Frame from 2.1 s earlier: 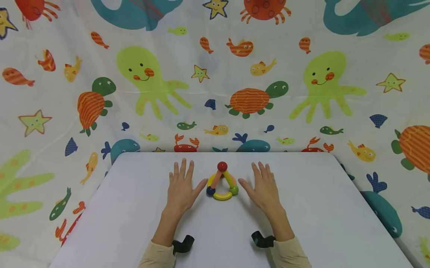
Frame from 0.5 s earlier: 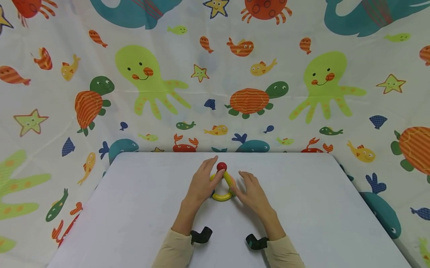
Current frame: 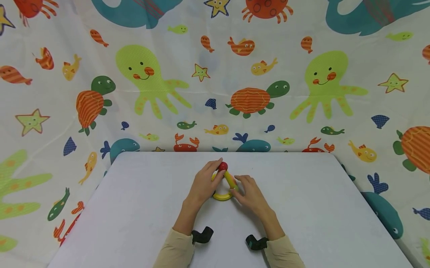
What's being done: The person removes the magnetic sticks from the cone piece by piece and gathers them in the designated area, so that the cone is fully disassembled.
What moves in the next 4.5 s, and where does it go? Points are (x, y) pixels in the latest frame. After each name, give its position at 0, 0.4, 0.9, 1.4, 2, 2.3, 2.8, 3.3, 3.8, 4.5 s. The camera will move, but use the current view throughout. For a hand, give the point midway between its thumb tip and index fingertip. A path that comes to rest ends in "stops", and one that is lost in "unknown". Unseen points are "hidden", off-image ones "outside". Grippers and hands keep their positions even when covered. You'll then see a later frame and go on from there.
red magnetic ball: (223, 167) (223, 167) (221, 170) (220, 172) (220, 172) (219, 172) (220, 173) (216, 169) (210, 167) (201, 164)
left hand: (220, 167) (220, 167) (220, 171) (220, 173) (220, 175) (220, 175) (220, 175) (217, 171) (210, 165) (199, 164)
right hand: (229, 185) (228, 189) (227, 191) stops

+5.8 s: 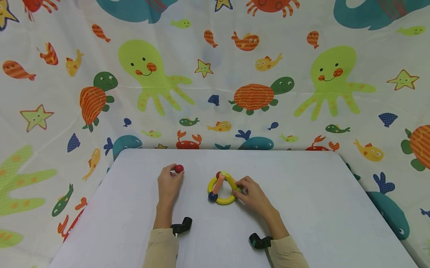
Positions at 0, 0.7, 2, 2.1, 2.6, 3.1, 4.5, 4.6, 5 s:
left hand: (175, 168) (174, 171) (174, 171) (175, 171) (172, 166) (175, 160) (217, 178) stops

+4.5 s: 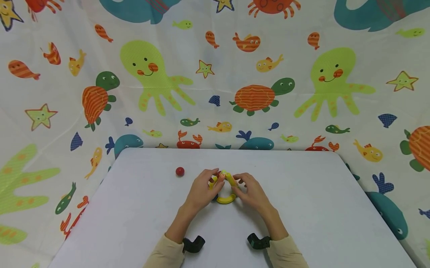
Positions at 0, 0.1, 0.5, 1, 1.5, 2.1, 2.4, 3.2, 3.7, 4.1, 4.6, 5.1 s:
straight yellow magnetic stick: (232, 180) (232, 180) (231, 180) (231, 179) (233, 181) (233, 180) (231, 181) (230, 182) (237, 180) (244, 181) (249, 189) (248, 191)
straight pink magnetic stick: (220, 181) (220, 181) (220, 181) (219, 180) (217, 180) (217, 180) (216, 182) (217, 182) (208, 180) (202, 184) (201, 188) (202, 192)
left hand: (218, 177) (218, 178) (219, 178) (220, 177) (218, 179) (218, 183) (216, 182) (217, 185) (209, 182) (200, 184) (199, 189) (201, 193)
right hand: (229, 184) (229, 183) (228, 183) (228, 183) (230, 183) (229, 183) (227, 184) (227, 184) (233, 181) (239, 181) (244, 191) (244, 194)

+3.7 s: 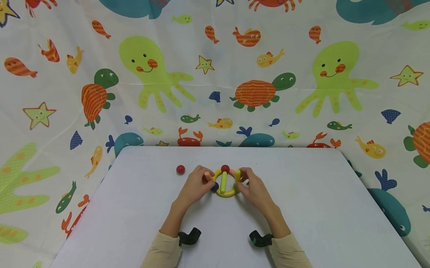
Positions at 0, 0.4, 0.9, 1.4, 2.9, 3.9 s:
straight yellow magnetic stick: (238, 177) (245, 178) (250, 186) (249, 189) stops
straight pink magnetic stick: (209, 178) (203, 181) (202, 186) (203, 189) hidden hidden
left hand: (209, 180) (200, 182) (199, 187) (202, 191) (207, 185) (219, 187)
right hand: (234, 178) (240, 179) (245, 188) (245, 191) (240, 189) (237, 189)

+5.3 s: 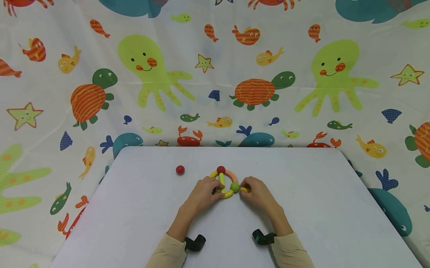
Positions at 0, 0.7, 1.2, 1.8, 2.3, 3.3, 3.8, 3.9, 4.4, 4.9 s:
straight yellow magnetic stick: (247, 190) (249, 189) (250, 190) (253, 186) (256, 172) (261, 162) stops
right hand: (237, 191) (240, 190) (244, 191) (249, 187) (252, 173) (258, 162) (257, 163) (257, 162) (256, 161) (250, 164)

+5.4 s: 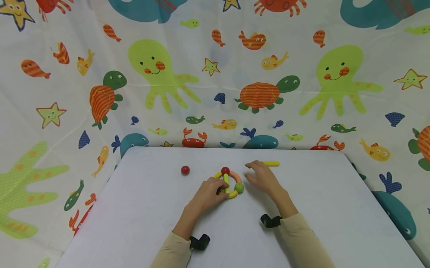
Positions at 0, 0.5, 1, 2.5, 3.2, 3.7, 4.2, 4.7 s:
straight pink magnetic stick: hidden hidden hidden (212, 214) (229, 224) stops
left hand: (225, 193) (221, 186) (215, 182) (212, 182) (213, 184) stops
right hand: (242, 171) (230, 178) (222, 184) (225, 186) (227, 189) (222, 188) (217, 188) (216, 187)

